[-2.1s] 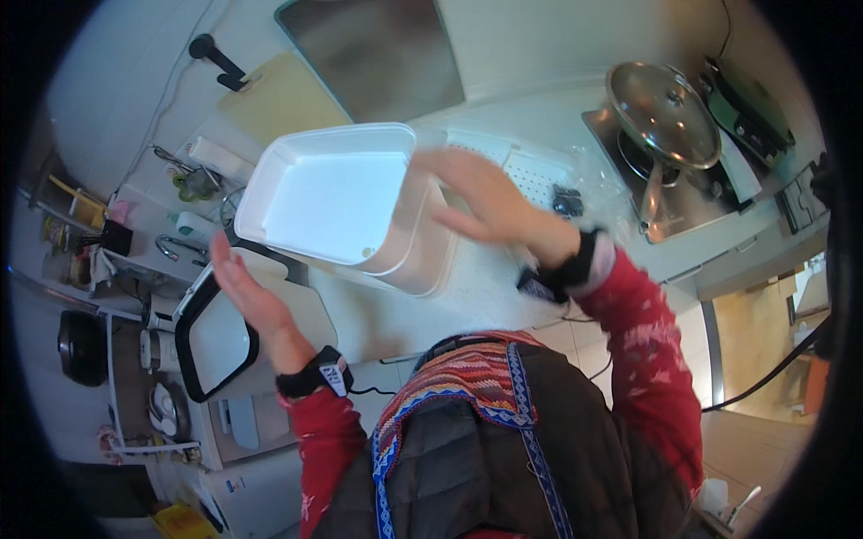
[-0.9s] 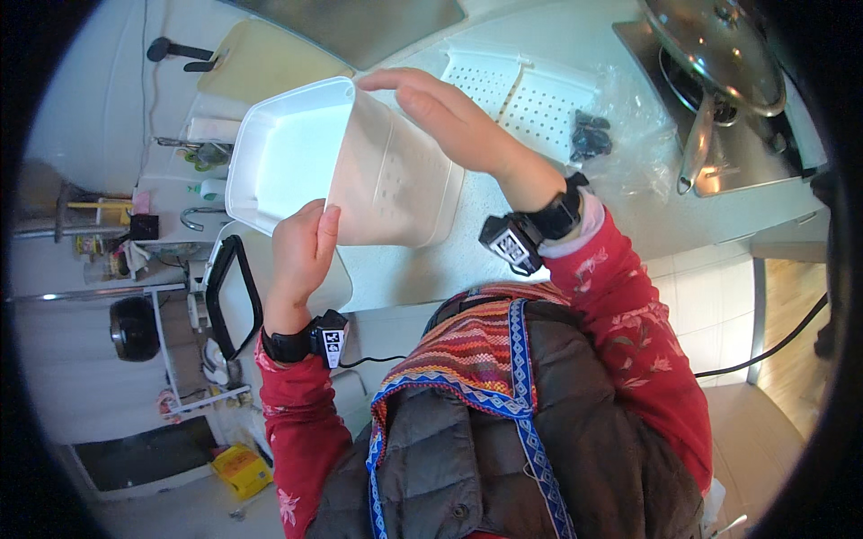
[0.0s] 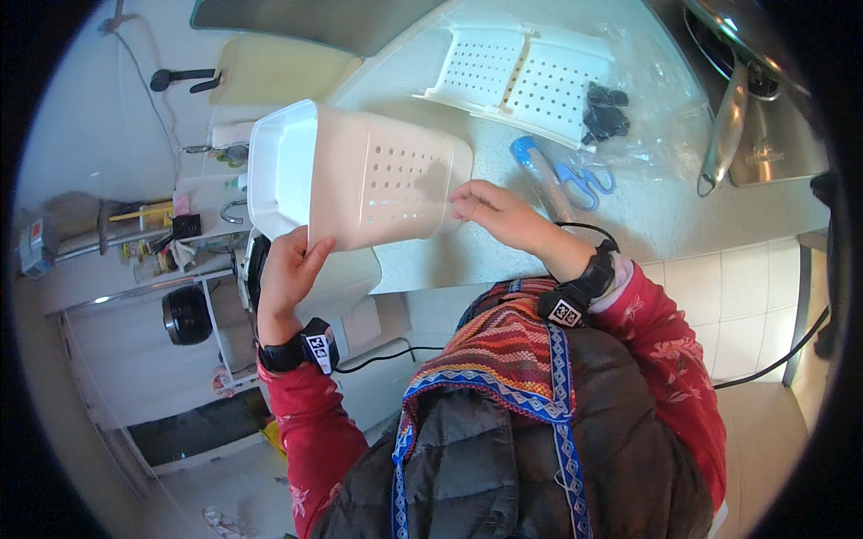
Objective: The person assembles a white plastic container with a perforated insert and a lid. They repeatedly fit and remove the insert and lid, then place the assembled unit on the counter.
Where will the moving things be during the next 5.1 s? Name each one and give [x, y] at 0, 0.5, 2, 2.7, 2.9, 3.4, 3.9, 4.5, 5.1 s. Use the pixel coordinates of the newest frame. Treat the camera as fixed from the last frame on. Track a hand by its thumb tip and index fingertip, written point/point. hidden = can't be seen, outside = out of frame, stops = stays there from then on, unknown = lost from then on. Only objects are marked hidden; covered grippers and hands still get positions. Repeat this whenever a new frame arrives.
white plastic two-tier storage rack: [357, 178] [321, 161] [287, 197] [286, 198] [278, 194] [283, 189] [321, 183] [381, 192] [383, 196]
left hand: [332, 236]/[330, 239] [205, 192]/[228, 193] [253, 222]/[213, 200] [247, 214]/[216, 209] [242, 194]/[214, 196] [220, 146]/[209, 128] [293, 83]/[296, 67] [384, 65]/[391, 61] [354, 116]/[362, 112]
right hand: [455, 204]/[449, 201] [442, 211]/[441, 183] [433, 251]/[438, 219] [403, 308]/[401, 243] [402, 284]/[397, 222] [442, 183]/[437, 194] [472, 200]/[454, 219] [535, 215]/[553, 251] [419, 64]/[418, 72]

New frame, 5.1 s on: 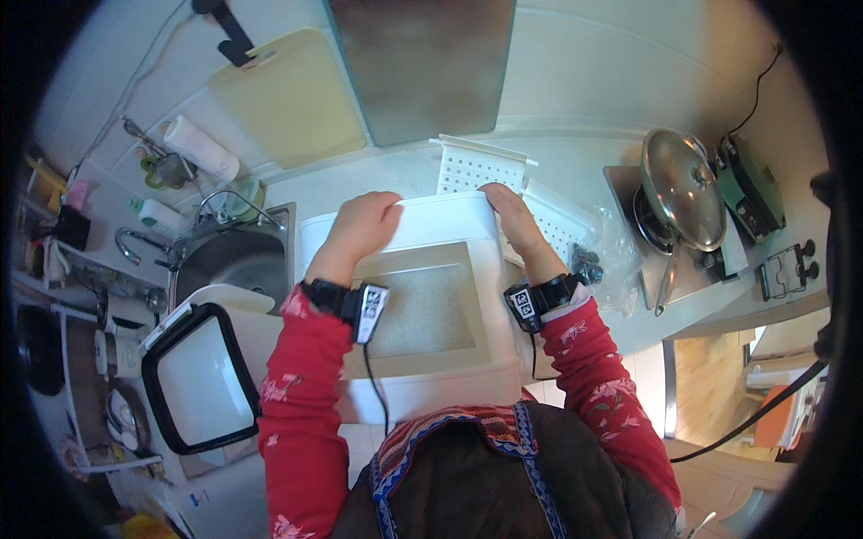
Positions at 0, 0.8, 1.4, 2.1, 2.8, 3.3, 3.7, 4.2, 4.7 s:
white plastic two-tier storage rack: [411, 303] [421, 292] [411, 284] [404, 270] [397, 297] [383, 285] [401, 249] [440, 193] [442, 217]
left hand: [399, 207]/[400, 206] [375, 223]/[379, 217] [383, 223]/[379, 212] [380, 271]/[363, 268] [417, 326]/[403, 330] [331, 343]/[295, 337] [358, 340]/[342, 308] [461, 359]/[401, 295] [497, 397]/[507, 365]
right hand: [487, 191]/[473, 195] [472, 204]/[464, 211] [471, 281]/[491, 176] [475, 298]/[510, 262] [500, 321]/[526, 285] [451, 217]/[481, 209] [542, 126]/[548, 145] [599, 159]/[580, 154] [584, 198]/[544, 190]

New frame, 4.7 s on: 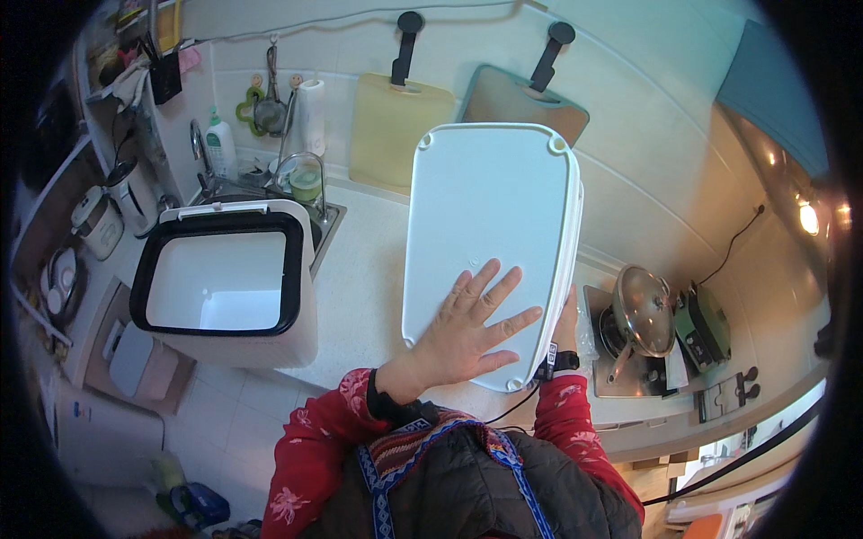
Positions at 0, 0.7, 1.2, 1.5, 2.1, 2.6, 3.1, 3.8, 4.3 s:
white plastic two-tier storage rack: [492, 249] [476, 253] [448, 276] [446, 286] [468, 326] [486, 346] [494, 345] [469, 322] [440, 320]
left hand: [512, 359]/[540, 312] [419, 327]/[396, 274] [382, 346]/[388, 334] [384, 366]/[392, 361] [379, 392]/[382, 374] [380, 410]/[386, 398] [376, 409]/[382, 393] [375, 376]/[371, 387] [440, 402]/[442, 369]
right hand: [573, 282]/[548, 270] [592, 279]/[572, 284] [580, 289]/[566, 307] [555, 314]/[560, 326] [595, 314]/[592, 310] [587, 322]/[584, 309] [584, 315]/[584, 304] [577, 290]/[577, 276] [377, 211]/[380, 207]

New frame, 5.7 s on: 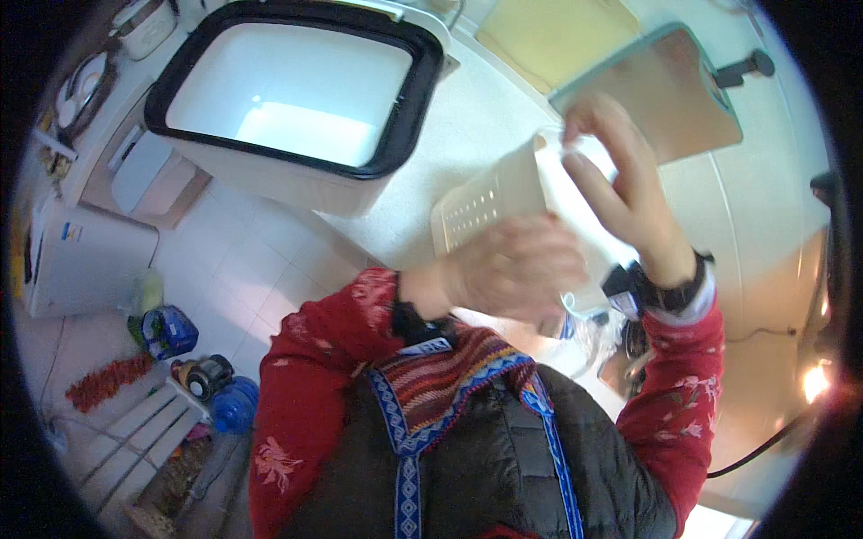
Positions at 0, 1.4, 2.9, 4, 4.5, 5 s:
white plastic two-tier storage rack: [512, 222] [552, 202] [544, 193] [547, 190] [557, 194] [554, 194]
white perforated side panel: [588, 182] [588, 182] [588, 182] [584, 191] [686, 208] [713, 192]
left hand: [551, 305]/[576, 278] [477, 233]/[476, 190] [520, 243]/[501, 231] [599, 272]/[591, 267] [620, 284]/[623, 259] [737, 251]/[728, 220]
right hand: [561, 163]/[574, 139] [505, 250]/[522, 229] [633, 277]/[630, 235] [567, 211]/[565, 208] [693, 254]/[692, 243] [733, 238]/[730, 212]

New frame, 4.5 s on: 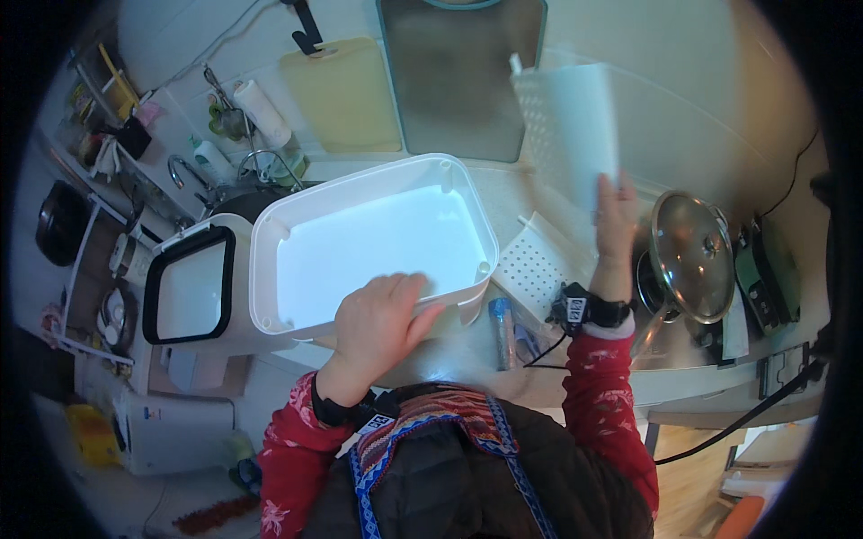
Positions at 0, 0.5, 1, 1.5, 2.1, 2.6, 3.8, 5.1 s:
white perforated side panel: [569, 135] [518, 105] [536, 98] [502, 88] [482, 113] [473, 113] [460, 148] [464, 153]
left hand: [438, 306]/[419, 281] [438, 179]/[448, 143] [592, 260]/[581, 253] [557, 208]/[536, 205] [537, 232]/[514, 231] [516, 218]/[489, 212] [485, 282]/[455, 295] [486, 281]/[462, 289]
right hand: [599, 177]/[595, 165] [600, 115]/[570, 95] [510, 122]/[474, 122] [535, 111]/[494, 100] [551, 67]/[500, 48] [484, 74]/[512, 65] [468, 28]/[481, 69] [473, 83]/[489, 132]

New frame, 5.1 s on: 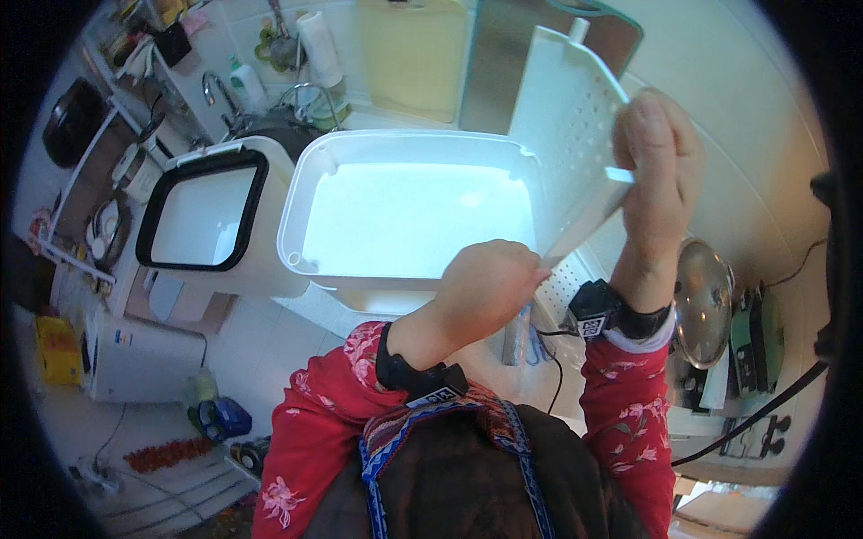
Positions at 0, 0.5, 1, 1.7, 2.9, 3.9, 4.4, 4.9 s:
white plastic two-tier storage rack: [411, 222] [413, 219] [431, 241] [434, 247] [435, 283] [421, 195] stops
white perforated side panel: [569, 148] [563, 151] [470, 156] [461, 161] [442, 184] [546, 98] [545, 78] [542, 81]
left hand: [548, 276]/[520, 277] [530, 277]/[508, 274] [432, 268]/[432, 263] [398, 261]/[412, 241] [416, 308]/[423, 295] [514, 168]/[490, 169] [515, 132]/[493, 138] [511, 139]/[489, 146]
right hand: [641, 99]/[630, 143] [701, 149]/[664, 102] [527, 325]/[516, 295] [526, 297]/[524, 266] [514, 246]/[510, 218] [462, 275]/[516, 235] [494, 240]/[512, 206] [506, 232]/[512, 207]

